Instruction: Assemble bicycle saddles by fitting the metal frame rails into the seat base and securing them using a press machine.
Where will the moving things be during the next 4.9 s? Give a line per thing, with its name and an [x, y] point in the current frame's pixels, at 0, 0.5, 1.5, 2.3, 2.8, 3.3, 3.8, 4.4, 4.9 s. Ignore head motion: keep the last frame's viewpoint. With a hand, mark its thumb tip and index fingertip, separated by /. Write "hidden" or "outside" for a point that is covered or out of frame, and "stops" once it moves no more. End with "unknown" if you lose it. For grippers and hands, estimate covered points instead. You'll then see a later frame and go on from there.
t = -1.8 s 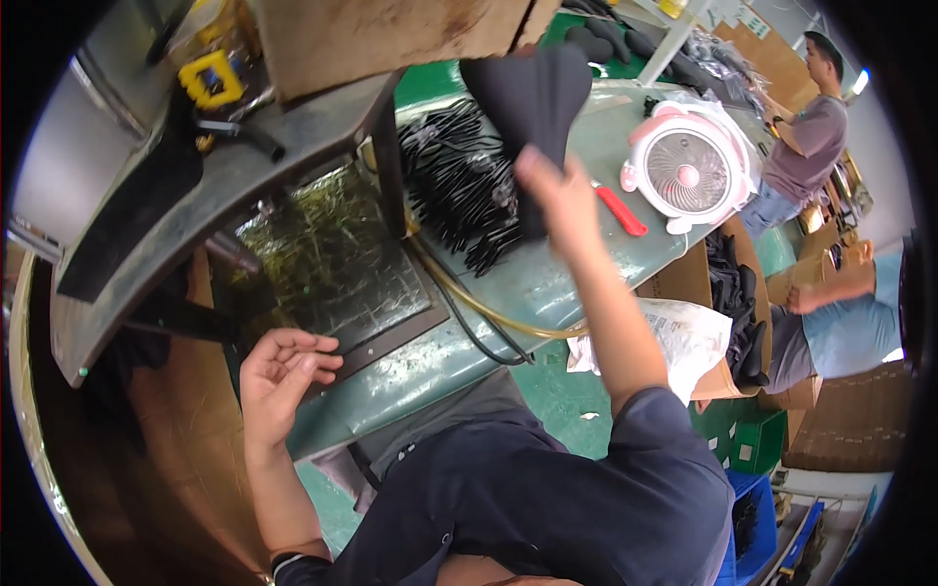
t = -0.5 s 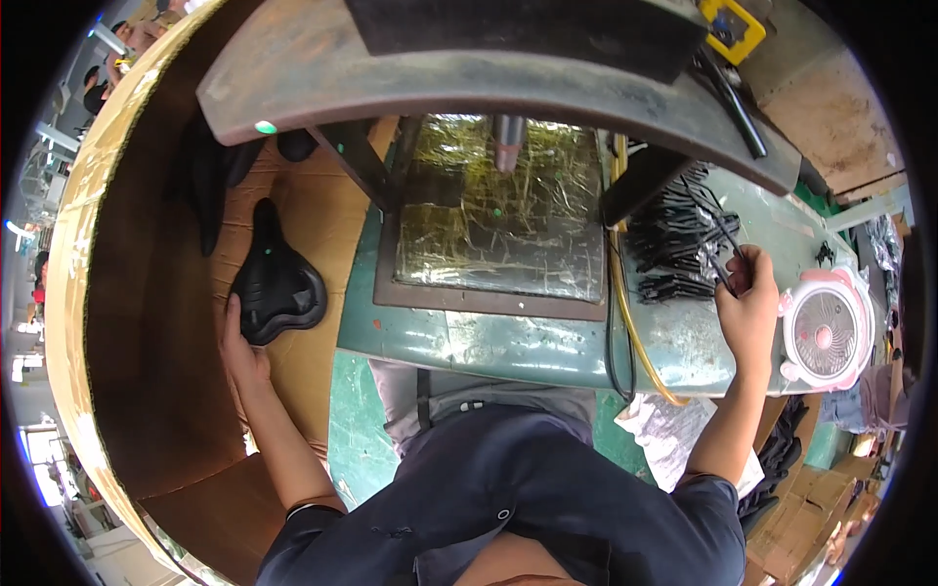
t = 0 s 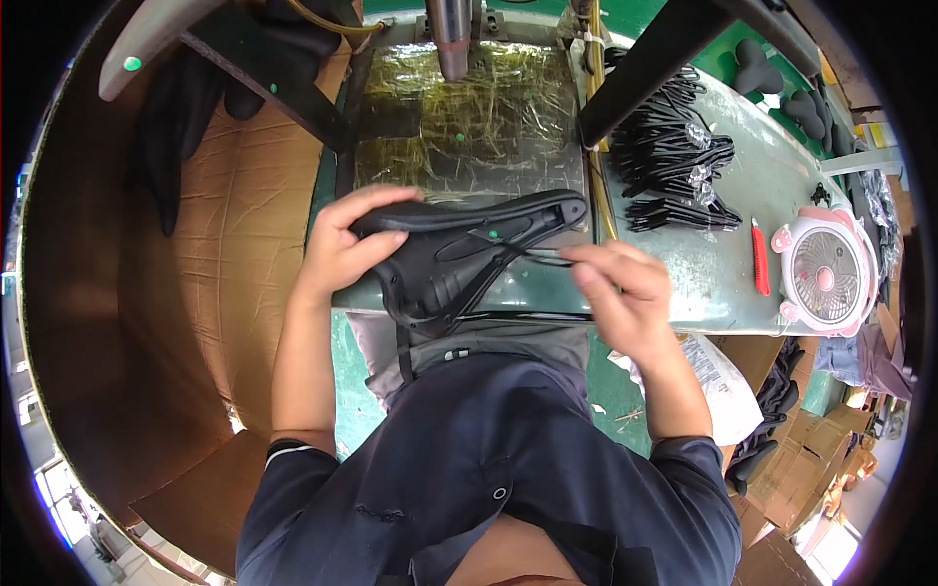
black bicycle saddle: [454, 252] [469, 248] [466, 209] [475, 243] [479, 252] [480, 247] [476, 235] [468, 244] [474, 249]
black metal saddle rail: [516, 275] [496, 275] [467, 174] [481, 251] [486, 259] [488, 264] [480, 239] hidden hidden
left hand: [385, 245]/[396, 201] [366, 205]/[391, 189] [429, 218]/[413, 189] [455, 239]/[438, 224] [438, 213]/[428, 231] [432, 218]/[425, 232] [447, 230]/[428, 186] [463, 237]/[442, 213] [461, 245]/[445, 233]
right hand: [576, 270]/[571, 253] [511, 264]/[509, 249] [476, 215]/[478, 165] [475, 246]/[466, 216] [486, 296]/[485, 278] [480, 295]/[479, 272] [477, 247]/[462, 230] [479, 241]/[472, 215] [469, 243]/[462, 193]

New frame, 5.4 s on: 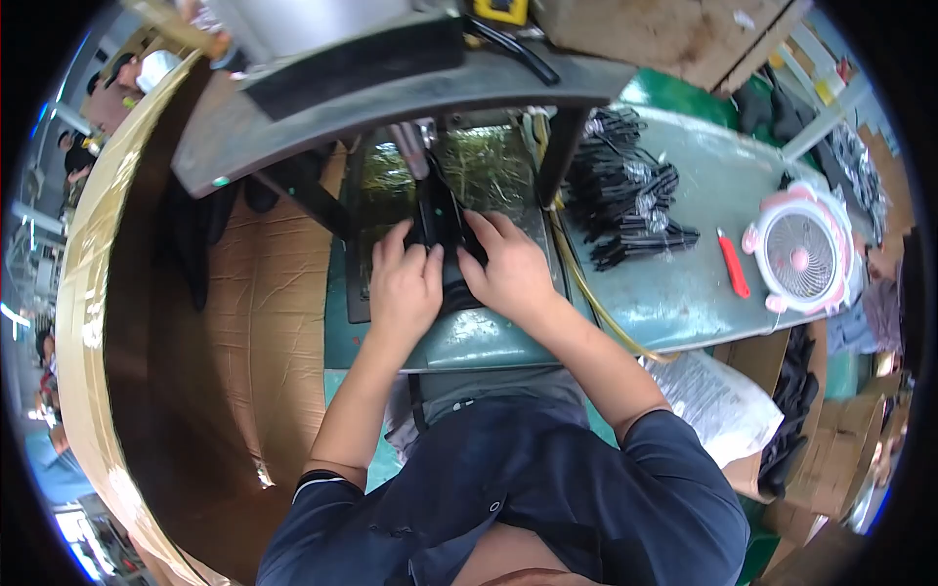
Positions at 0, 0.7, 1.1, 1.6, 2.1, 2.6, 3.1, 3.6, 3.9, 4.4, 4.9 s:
black bicycle saddle: [443, 234] [438, 219] [455, 242] [675, 166] hidden hidden hidden hidden hidden hidden hidden
large cardboard box: [183, 337] [183, 337] [183, 337] [183, 337] [183, 344] [156, 318] [169, 323] [175, 344] [144, 335] [122, 371] [175, 396]
left hand: [435, 252]/[422, 257] [426, 222]/[410, 210] [421, 240]/[402, 213] [366, 273]/[355, 253] [341, 403]/[313, 370] [262, 440]/[246, 423] [290, 488]/[273, 471] [187, 459]/[164, 393] [74, 455]/[73, 419] [99, 510]/[92, 474] [148, 354]/[134, 348]
right hand: [462, 258]/[471, 216] [438, 222]/[475, 171] [489, 247]/[492, 194] [631, 206]/[639, 198] [563, 216]/[563, 198] [335, 300]/[347, 270] [295, 289]/[301, 284] [289, 263]/[293, 257] [284, 303]/[291, 301] [300, 354]/[298, 353] [373, 297]/[363, 292]

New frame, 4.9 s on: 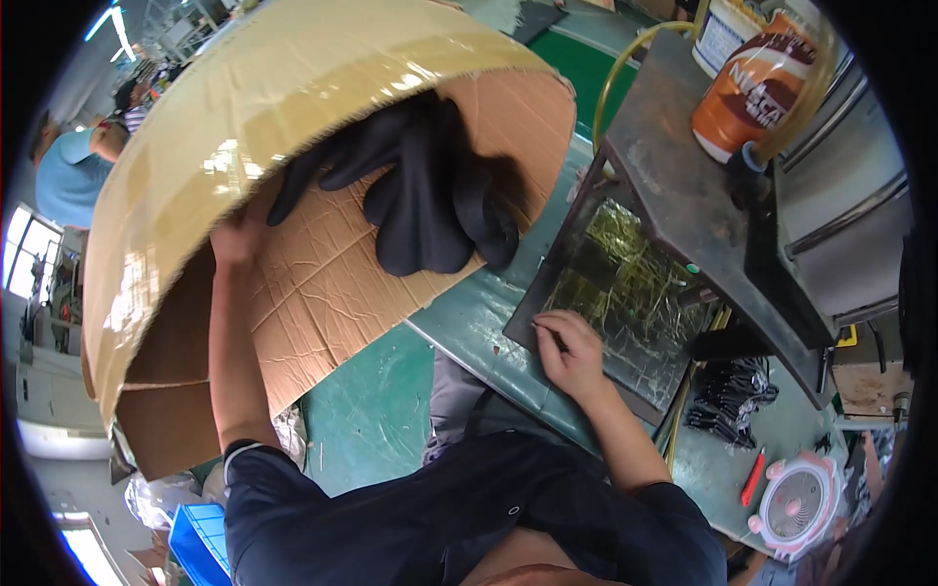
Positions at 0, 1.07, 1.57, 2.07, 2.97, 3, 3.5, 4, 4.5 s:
black bicycle saddle: [300, 179] hidden [373, 208] [365, 229] [612, 382] [612, 382] [591, 395] stops
black metal saddle rail: hidden hidden hidden hidden hidden hidden [720, 428] [600, 416] [598, 414]
left hand: [250, 195]/[238, 178] [436, 36]/[424, 27] [330, 146]/[313, 154] [337, 224]/[337, 227] [575, 411]/[585, 412] [585, 423]/[594, 420] [591, 368]/[598, 336] [571, 335]/[579, 328] [567, 333]/[578, 329]
right hand: [538, 331]/[538, 323] [564, 361]/[561, 347] [558, 349]/[558, 339] [692, 412]/[698, 405] [750, 381]/[751, 371] [747, 381]/[749, 372] [694, 446]/[722, 414] [610, 416]/[615, 404] [608, 411]/[612, 401]

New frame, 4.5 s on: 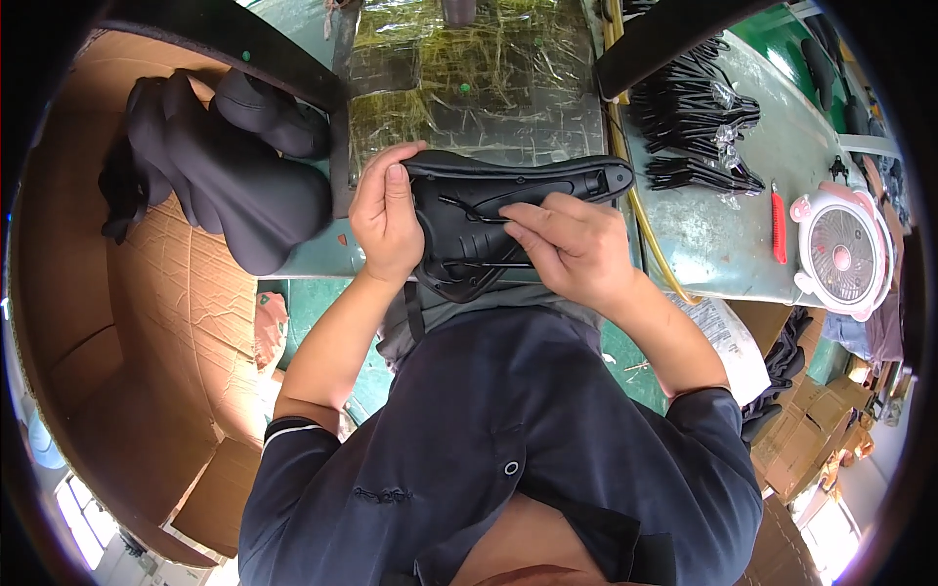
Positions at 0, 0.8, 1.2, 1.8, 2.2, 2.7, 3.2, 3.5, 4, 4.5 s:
black bicycle saddle: [487, 212] [487, 192] [461, 97] [460, 65] [462, 150] [806, 65] hidden hidden hidden hidden
black metal saddle rail: [498, 237] [485, 180] [471, 78] [469, 47] [448, 129] hidden hidden hidden hidden hidden
black bicycle saddle: [264, 198] [264, 198] [264, 198] [264, 198] [264, 198] [264, 198] [265, 185] [262, 179] [254, 169] [214, 223]
left hand: [393, 164]/[410, 147] [447, 194]/[422, 153] [460, 138]/[440, 133] [428, 91]/[399, 72] [406, 137]/[400, 95] [404, 212]/[408, 190] [307, 250]/[279, 198] [342, 225]/[282, 178] [351, 216]/[304, 169] [192, 291]/[176, 283]
right hand: [512, 226]/[506, 211] [482, 183]/[477, 152] [493, 130]/[513, 85] [464, 88]/[526, 33] [549, 178]/[568, 94] [787, 74]/[774, 77] [735, 105]/[717, 76] [687, 117]/[675, 93] [720, 165]/[725, 121] [690, 180]/[700, 132]

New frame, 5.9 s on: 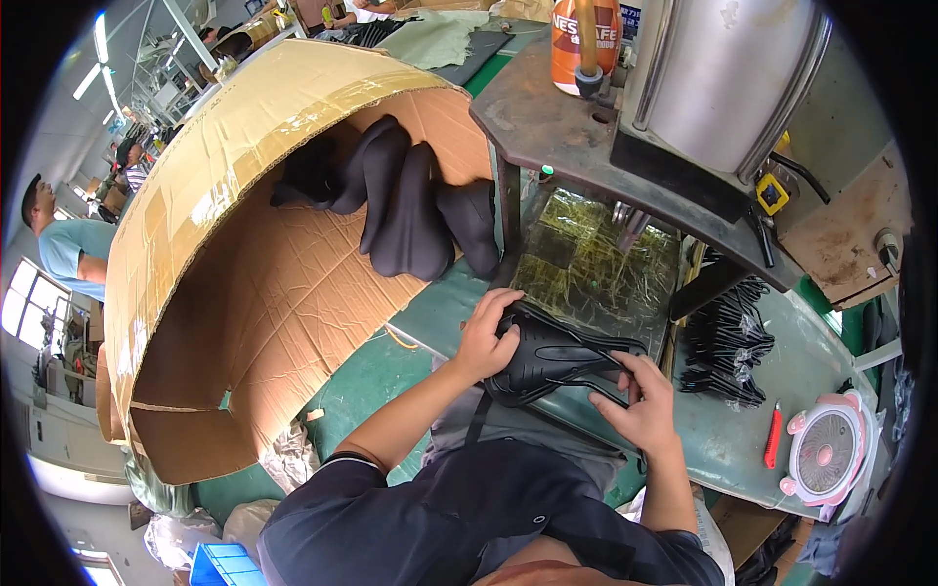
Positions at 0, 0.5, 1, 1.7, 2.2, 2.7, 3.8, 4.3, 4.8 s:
black bicycle saddle: [545, 356] [563, 346] [569, 353] [565, 346] [591, 337] [620, 287] [587, 337] [805, 324] hidden
black metal saddle rail: [604, 374] [583, 380] [569, 381] [557, 369] [566, 338] [600, 268] hidden hidden hidden
left hand: [512, 330]/[517, 296] [524, 317]/[525, 293] [508, 308]/[522, 299] [505, 307]/[519, 301] [536, 333]/[536, 302] [579, 296]/[566, 296] [576, 320]/[581, 294] [492, 256]/[488, 246] [496, 236]/[464, 188]
right hand: [594, 401]/[613, 355] [597, 377]/[598, 364] [579, 378]/[580, 367] [564, 362]/[565, 350] [570, 342]/[574, 325] [599, 303]/[618, 280] [632, 342]/[648, 300] [804, 323]/[795, 321] [744, 385]/[747, 357]

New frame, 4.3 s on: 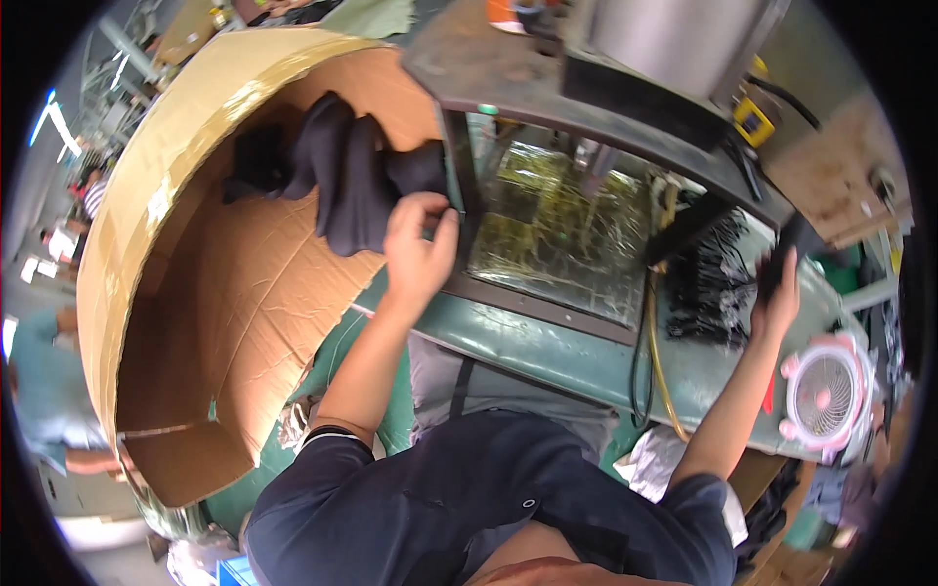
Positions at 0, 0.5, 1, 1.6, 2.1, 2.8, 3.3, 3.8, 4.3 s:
black bicycle saddle: [418, 171] [419, 185] [346, 254] [527, 310] [540, 311] [543, 316] [537, 314] [557, 245] [555, 209]
black metal saddle rail: hidden hidden hidden [726, 293] [583, 333] [553, 332] [544, 321] [564, 235] [563, 192]
left hand: [445, 217]/[440, 207] [448, 196]/[407, 151] [304, 286]/[285, 245] [488, 303]/[496, 249] [512, 274]/[509, 251] [489, 260]/[503, 250] [499, 268]/[502, 250] [541, 265]/[529, 249] [543, 216]/[531, 218]
right hand: [784, 255]/[774, 254] [728, 322]/[728, 293] [742, 285]/[735, 266] [743, 307]/[738, 271] [609, 332]/[608, 316] [567, 326]/[569, 314] [546, 308]/[549, 298] [557, 272]/[589, 232] [558, 221]/[590, 186]

